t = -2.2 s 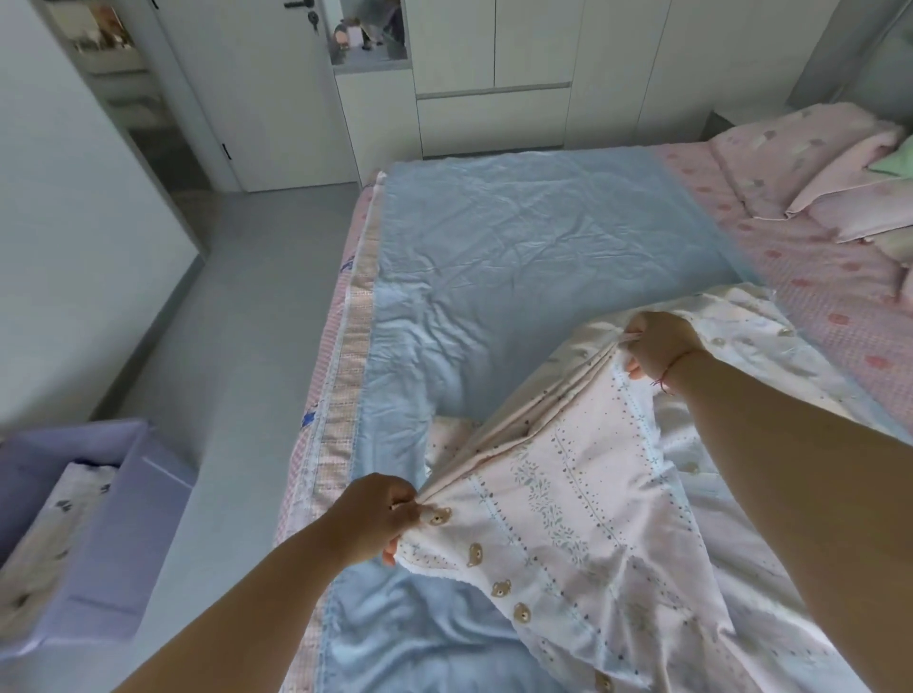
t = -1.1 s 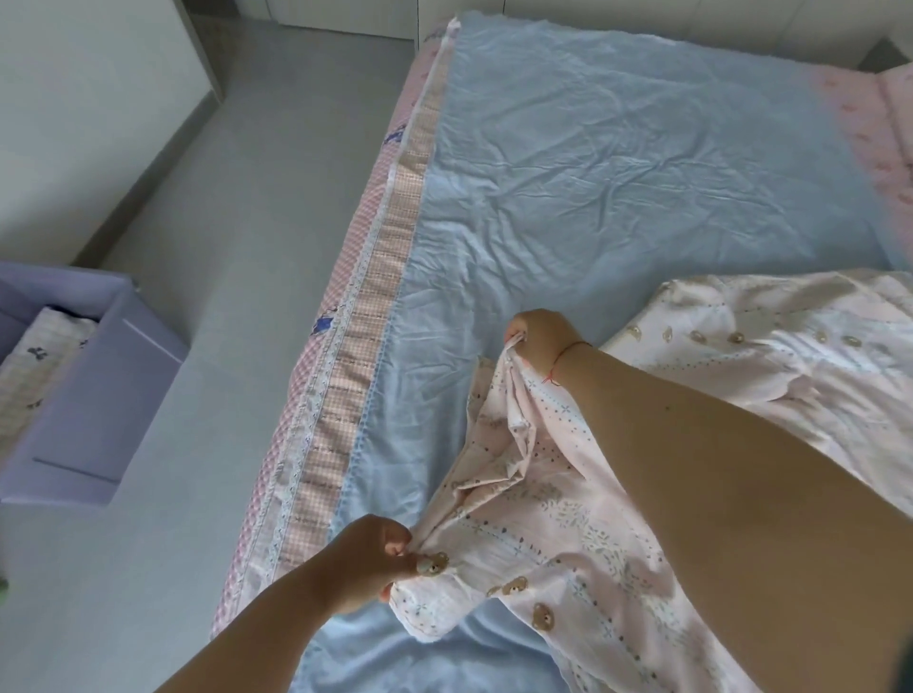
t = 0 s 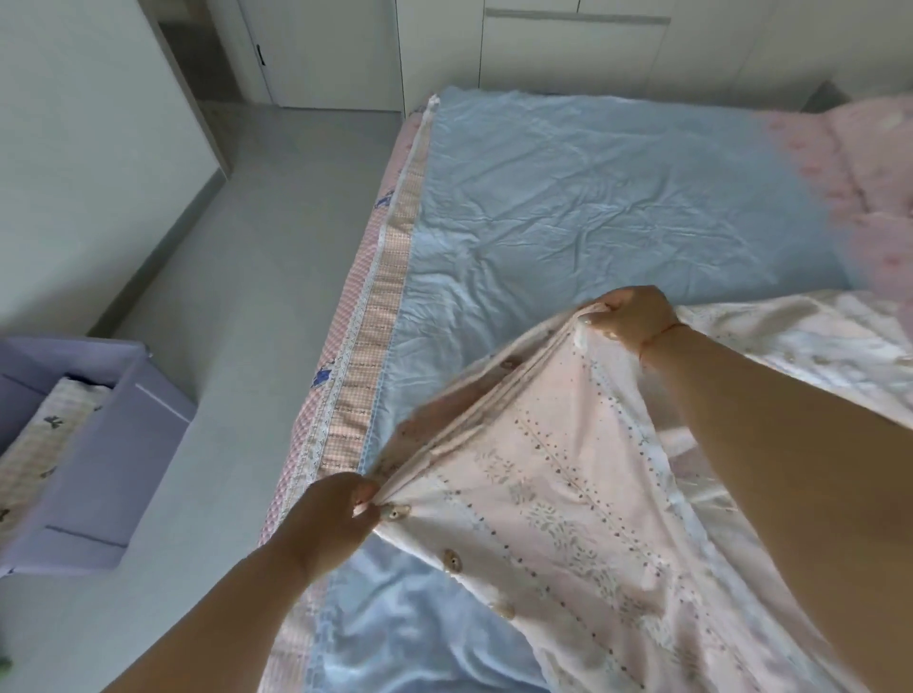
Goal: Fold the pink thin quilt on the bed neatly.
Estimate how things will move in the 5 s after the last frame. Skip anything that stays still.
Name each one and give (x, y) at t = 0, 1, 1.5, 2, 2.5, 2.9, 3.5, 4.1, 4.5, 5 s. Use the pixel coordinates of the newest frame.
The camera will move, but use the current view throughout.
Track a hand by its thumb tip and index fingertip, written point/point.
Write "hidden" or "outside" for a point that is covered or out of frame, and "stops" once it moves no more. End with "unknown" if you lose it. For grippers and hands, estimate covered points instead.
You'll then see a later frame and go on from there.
pink thin quilt with bear pattern: (613, 500) (854, 514) outside outside outside outside (879, 405) (825, 390) (760, 470) (878, 458)
left hand: (391, 499)/(371, 519) (561, 392)/(525, 384) outside outside unknown
right hand: (582, 324)/(593, 320) outside outside outside unknown

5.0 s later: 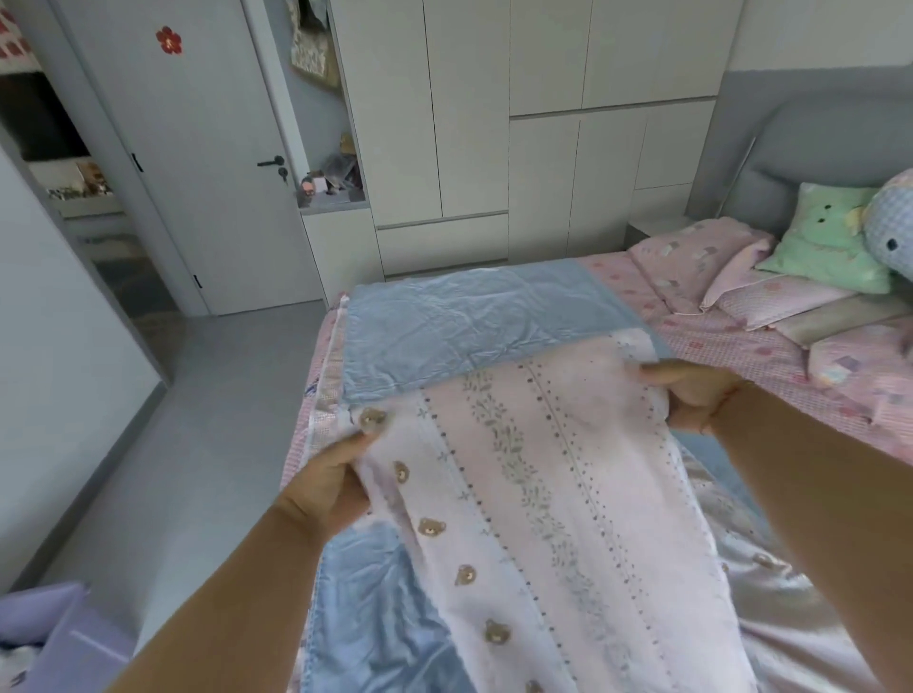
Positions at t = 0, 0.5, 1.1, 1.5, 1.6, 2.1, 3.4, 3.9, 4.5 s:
pink thin quilt with bear pattern: (564, 522) (587, 519) (596, 446) (516, 419) (514, 446) (499, 520) (540, 511) (476, 414) (520, 486)
left hand: (389, 438)/(404, 425) (406, 442)/(440, 399) (405, 289)/(418, 277) (329, 232)/(349, 237) (357, 298)/(377, 307) (378, 405)/(382, 402) (443, 388)/(438, 375) (341, 201)/(362, 197) (389, 340)/(408, 355)
right hand: (618, 384)/(595, 385) (642, 346)/(639, 336) (666, 173)/(657, 173) (636, 184)/(624, 214) (629, 221)/(612, 243) (587, 373)/(579, 370) (627, 331)/(626, 328) (664, 78)/(637, 108) (607, 186)/(601, 198)

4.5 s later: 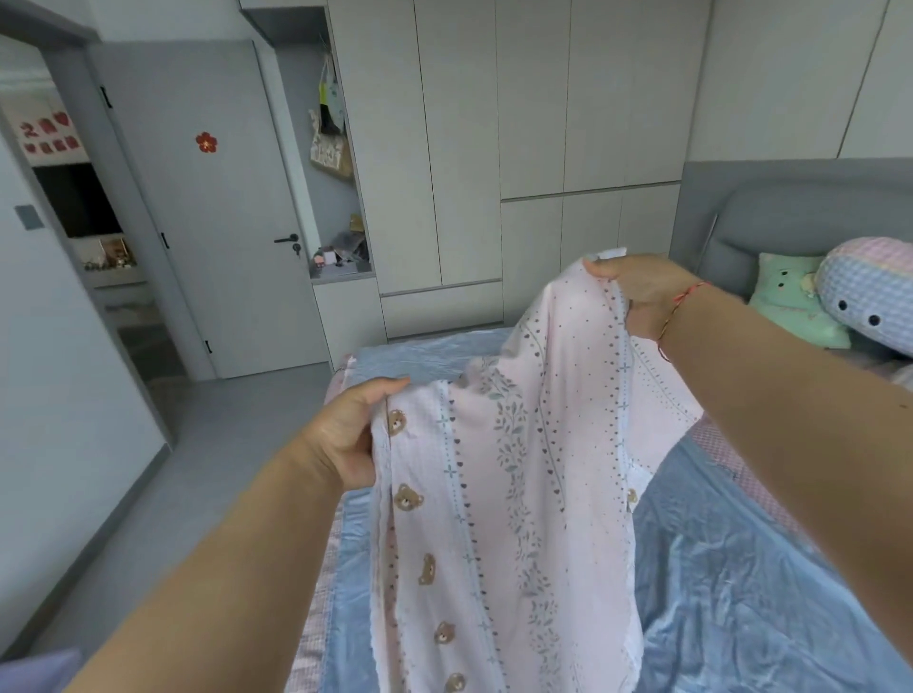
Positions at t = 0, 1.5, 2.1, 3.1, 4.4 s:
pink thin quilt with bear pattern: (521, 500) (494, 496) (504, 541) (529, 550) (501, 532)
left hand: (419, 382)/(428, 397) (367, 340)/(383, 358) (400, 401)/(425, 440) (464, 480)/(475, 505) (393, 400)/(394, 403)
right hand: (575, 269)/(572, 277) (613, 267)/(615, 278) (579, 315)/(575, 326) (565, 363)/(560, 365) (606, 340)/(606, 312)

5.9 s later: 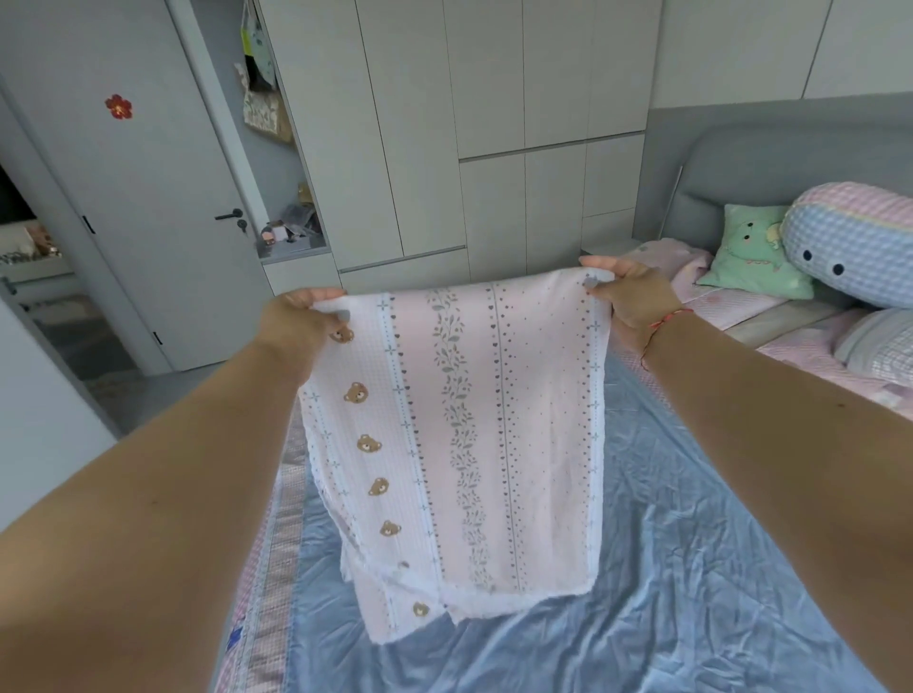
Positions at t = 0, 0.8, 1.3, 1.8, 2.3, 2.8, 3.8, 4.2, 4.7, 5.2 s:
pink thin quilt with bear pattern: (464, 450) (506, 622) outside outside outside outside outside (512, 681) (501, 665) (501, 671)
left hand: (347, 320)/(347, 295) (383, 643)/(381, 603) outside outside outside outside (410, 664)/(404, 669) (401, 584)/(390, 608) (488, 620)/(476, 578) (432, 617)/(382, 612)
right hand: (580, 292)/(575, 266) (638, 525)/(620, 519) outside outside outside outside (645, 666)/(649, 639) (594, 562)/(616, 581) (519, 617)/(510, 579) (549, 609)/(598, 587)

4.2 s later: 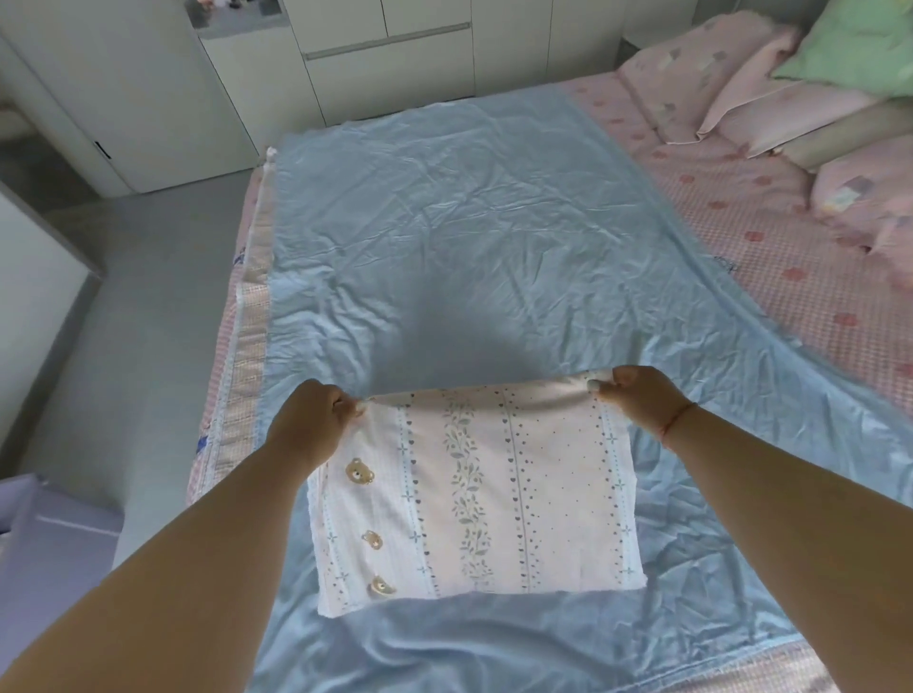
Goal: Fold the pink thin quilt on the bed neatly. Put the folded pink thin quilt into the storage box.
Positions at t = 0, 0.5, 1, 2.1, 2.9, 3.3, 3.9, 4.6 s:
pink thin quilt with bear pattern: (478, 493) (473, 482) (475, 486) (380, 513) outside outside outside outside
left hand: (357, 398)/(346, 421) (459, 436)/(450, 398) (401, 432)/(350, 427) (231, 474)/(250, 494) outside outside outside outside
right hand: (587, 383)/(609, 403) (494, 435)/(488, 400) (527, 429)/(583, 411) (429, 421)/(465, 432) outside/(82, 516) outside outside outside

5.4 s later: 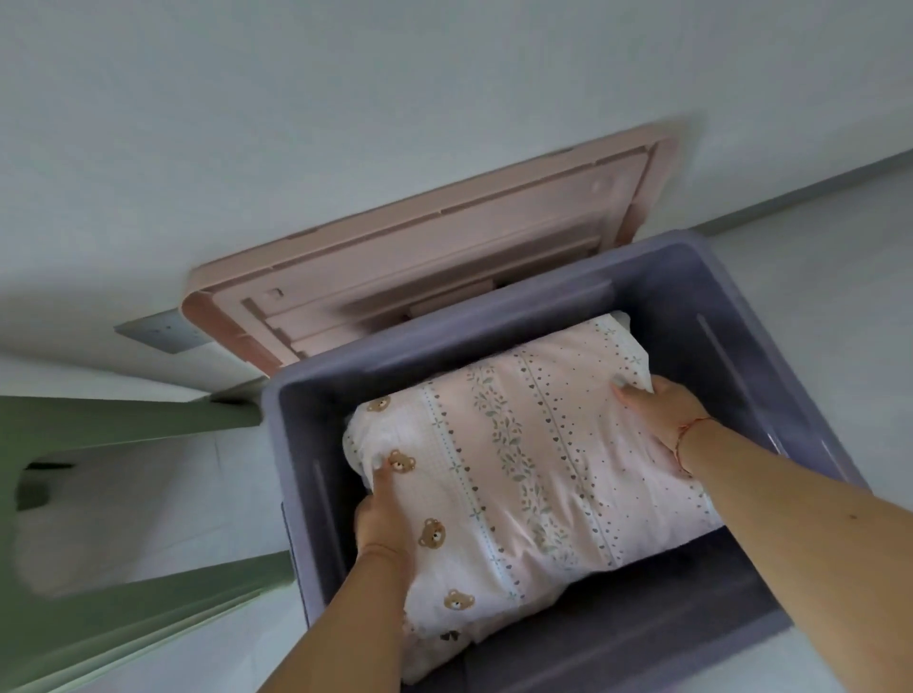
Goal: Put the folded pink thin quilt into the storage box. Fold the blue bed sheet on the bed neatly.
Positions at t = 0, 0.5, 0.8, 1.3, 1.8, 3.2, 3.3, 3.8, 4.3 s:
left hand: (379, 454)/(405, 482) (469, 445)/(434, 421) (493, 477)/(447, 449) (492, 467)/(448, 447) (500, 400)/(461, 429) unknown
right hand: (610, 375)/(630, 373) (552, 410)/(571, 363) (543, 430)/(560, 387) (538, 423)/(555, 392) (615, 345)/(609, 354) unknown

